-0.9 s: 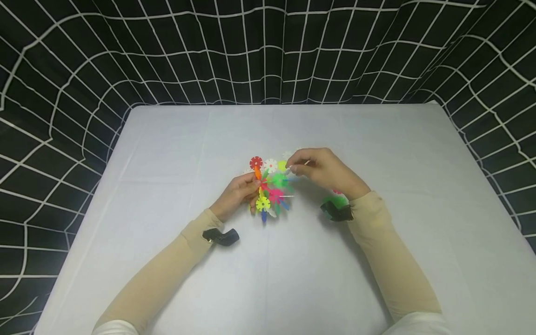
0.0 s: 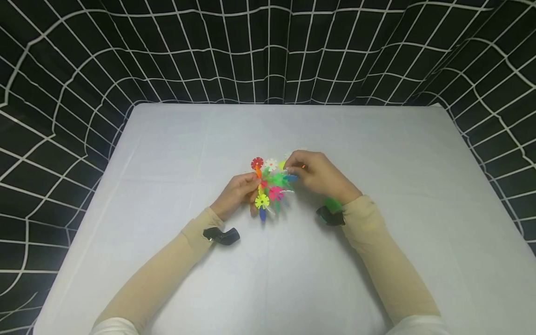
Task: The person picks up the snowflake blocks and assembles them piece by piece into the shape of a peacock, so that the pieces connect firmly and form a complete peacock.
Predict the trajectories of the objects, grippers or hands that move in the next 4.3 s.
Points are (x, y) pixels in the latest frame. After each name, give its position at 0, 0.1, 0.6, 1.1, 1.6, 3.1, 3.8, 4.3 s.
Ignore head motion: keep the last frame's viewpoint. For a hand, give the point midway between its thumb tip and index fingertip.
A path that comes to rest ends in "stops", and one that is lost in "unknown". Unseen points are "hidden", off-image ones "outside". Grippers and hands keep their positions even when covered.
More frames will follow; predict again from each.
pink snowflake block: (341, 191) (341, 191) (341, 191) (338, 187) (309, 162) (288, 168) (288, 168) (296, 191)
right hand: (292, 173) (292, 172) (315, 161) (343, 184) (314, 166) (296, 171) (296, 172) (320, 168)

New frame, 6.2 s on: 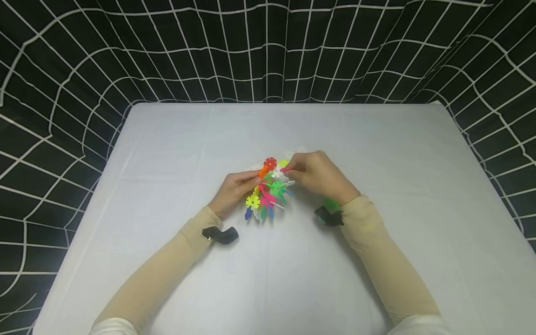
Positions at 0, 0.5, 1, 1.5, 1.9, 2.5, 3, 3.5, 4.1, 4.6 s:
multicolored snowflake block peacock assembly: (268, 193) (267, 193) (268, 196) (267, 197) (268, 197) (268, 198) (268, 203) stops
pink snowflake block: (286, 170) (284, 170) (283, 172) (283, 171) (283, 169) (289, 176) (293, 197) (295, 205) (293, 204) hidden
joined red and orange snowflake blocks: (268, 167) (267, 166) (295, 188) (295, 188) (295, 188) (291, 174) (288, 163) (273, 182) (271, 184) (274, 170)
left hand: (268, 178) (268, 178) (270, 181) (269, 178) (269, 176) (268, 184) (271, 188) (274, 191) (274, 192) (271, 189)
right hand: (291, 176) (288, 176) (289, 179) (287, 177) (289, 174) (297, 180) (291, 168) (282, 186) (277, 188) (279, 178)

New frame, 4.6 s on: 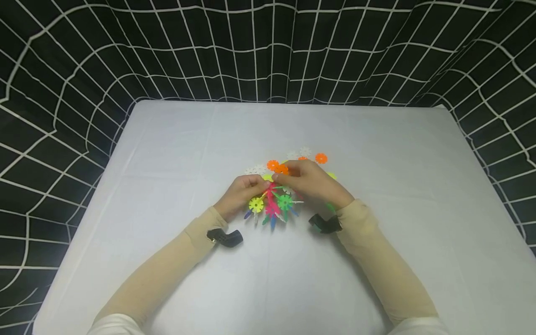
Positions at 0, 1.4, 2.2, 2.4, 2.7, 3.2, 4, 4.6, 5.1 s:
joined red and orange snowflake blocks: (281, 170) (275, 169) (265, 166) (265, 166) (268, 166) (271, 167) stops
yellow snowflake block: (332, 176) (332, 176) (332, 176) (329, 176) (325, 174) (296, 166) (292, 172) stops
right hand: (283, 179) (277, 182) (333, 169) (337, 178) (334, 174) (305, 167) (299, 173) (297, 174) (298, 177)

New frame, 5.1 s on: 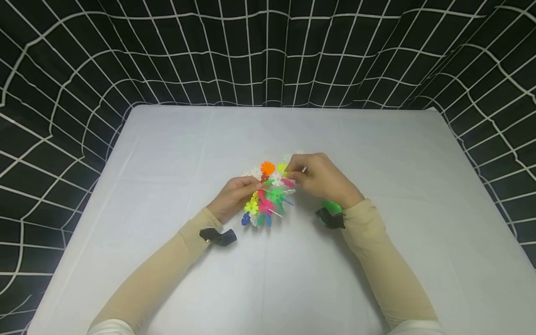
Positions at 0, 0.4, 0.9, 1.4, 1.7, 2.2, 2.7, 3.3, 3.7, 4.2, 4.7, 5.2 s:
yellow snowflake block: (285, 174) (284, 174) (286, 172) (286, 171) (287, 170) (287, 170) (292, 181) (293, 182) (294, 184) (292, 184) (290, 179) (291, 184)
green snowflake block: (329, 206) (329, 206) (329, 206) (326, 207) (312, 193) (308, 179) (308, 179) hidden hidden hidden hidden (307, 177)
green snowflake block: (333, 207) (333, 207) hidden hidden hidden (316, 177) (295, 170) (287, 176) (287, 178) (284, 178) (284, 172) (286, 176)
right hand: (293, 179) (292, 177) (313, 183) (329, 204) (314, 190) (322, 179) (303, 169) (295, 177) (295, 176) (293, 177) (298, 169) (314, 178)

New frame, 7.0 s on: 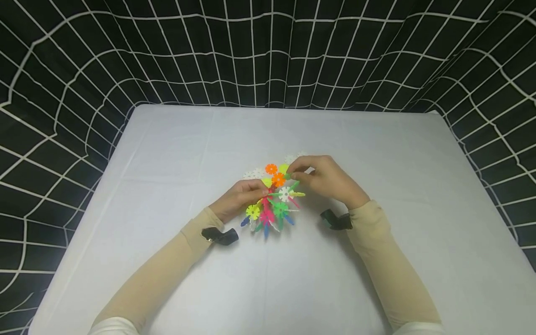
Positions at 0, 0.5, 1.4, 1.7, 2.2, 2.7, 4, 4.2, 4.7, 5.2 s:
right hand: (295, 177) (296, 176) (296, 176) (296, 171) (296, 171) (285, 180) (284, 182) (283, 184) (283, 186) (283, 180)

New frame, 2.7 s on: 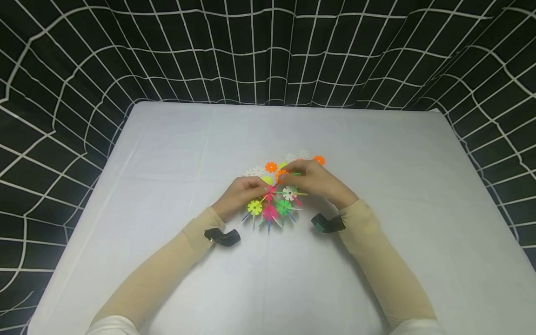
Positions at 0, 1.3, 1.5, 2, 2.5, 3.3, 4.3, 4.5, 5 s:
right hand: (285, 179) (284, 181) (283, 182) (283, 185) (283, 178) (281, 181) (285, 181) (286, 174) (310, 159)

